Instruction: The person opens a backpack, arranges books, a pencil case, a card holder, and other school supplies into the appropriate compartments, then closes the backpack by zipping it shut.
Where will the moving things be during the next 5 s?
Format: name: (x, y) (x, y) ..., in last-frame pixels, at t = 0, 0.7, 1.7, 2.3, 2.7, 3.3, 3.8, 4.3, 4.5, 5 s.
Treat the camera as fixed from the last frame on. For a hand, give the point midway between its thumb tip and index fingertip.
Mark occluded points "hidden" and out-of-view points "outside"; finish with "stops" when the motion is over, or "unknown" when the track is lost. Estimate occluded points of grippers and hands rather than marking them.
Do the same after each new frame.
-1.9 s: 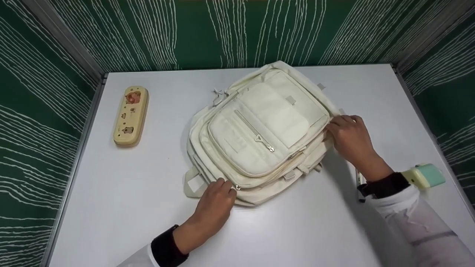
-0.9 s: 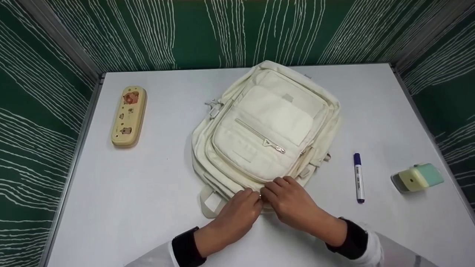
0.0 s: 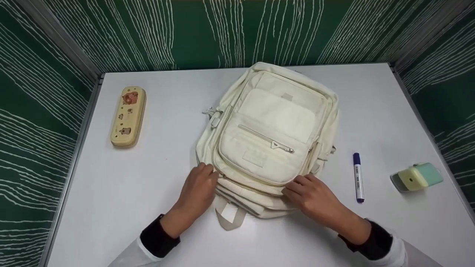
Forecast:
left hand: (223, 178) (220, 189) (236, 204) (238, 196) (226, 173) (220, 139) (222, 125) (184, 115) (158, 111) (140, 120)
right hand: (293, 192) (304, 182) (291, 193) (268, 193) (269, 193) (271, 191) (272, 193) (274, 185) (275, 178) (278, 171)

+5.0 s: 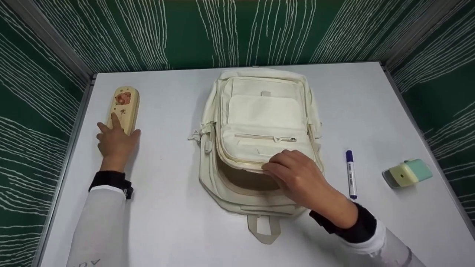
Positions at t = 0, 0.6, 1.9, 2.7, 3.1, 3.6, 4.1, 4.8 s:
yellow cartoon pencil case: (122, 117) (122, 109) (244, 188) hidden hidden hidden hidden hidden
left hand: (134, 120) (132, 121) (228, 181) (266, 149) unknown
right hand: (274, 169) (275, 162) (280, 143) (272, 161) (269, 172) (267, 177) (268, 177) (267, 194)

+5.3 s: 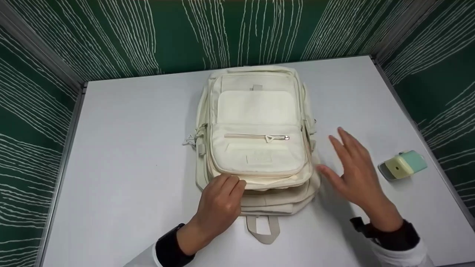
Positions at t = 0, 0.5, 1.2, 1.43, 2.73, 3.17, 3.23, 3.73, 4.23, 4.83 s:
green and yellow pencil sharpener: (403, 165) (400, 165) (398, 164) (382, 163) hidden hidden hidden hidden hidden hidden
left hand: (248, 181) (245, 178) (247, 172) (247, 169) (247, 163) (247, 165) (247, 166) (247, 171) (251, 186) (256, 194)
right hand: (333, 151) (391, 148) (399, 162) (385, 161) (280, 154) unknown

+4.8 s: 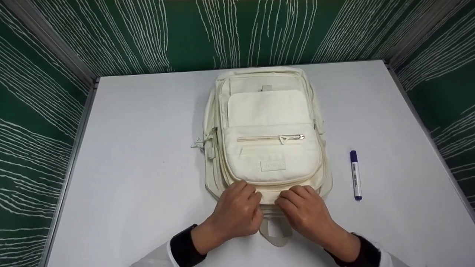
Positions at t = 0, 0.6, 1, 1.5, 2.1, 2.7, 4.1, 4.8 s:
left hand: (261, 196) (218, 128) (220, 131) (221, 143) (226, 181) (238, 205) (277, 221) (265, 197)
right hand: (288, 199) (287, 204) (286, 205) (285, 204) (282, 201) (282, 199) (274, 210) (274, 213)

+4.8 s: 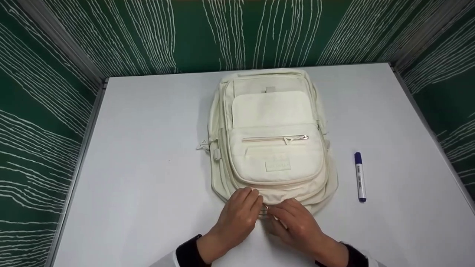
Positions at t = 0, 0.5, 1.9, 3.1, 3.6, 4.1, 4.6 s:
left hand: (268, 197) (265, 196) (285, 197) stops
right hand: (277, 213) (294, 209) (337, 182) (336, 120) (333, 114) (325, 123) (324, 132)

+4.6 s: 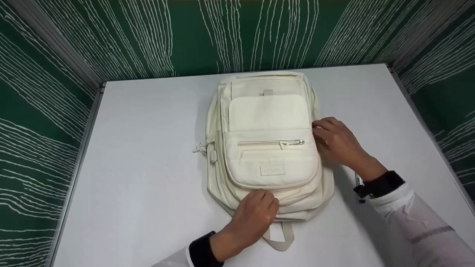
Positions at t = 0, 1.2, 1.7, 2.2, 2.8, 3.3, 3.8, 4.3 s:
left hand: (284, 200) (286, 199) (278, 185) (279, 185) (280, 186) (285, 188) (288, 199) (280, 196)
right hand: (322, 134) (339, 160) (341, 167) (333, 188) (298, 202) (279, 203) (282, 210) (295, 186)

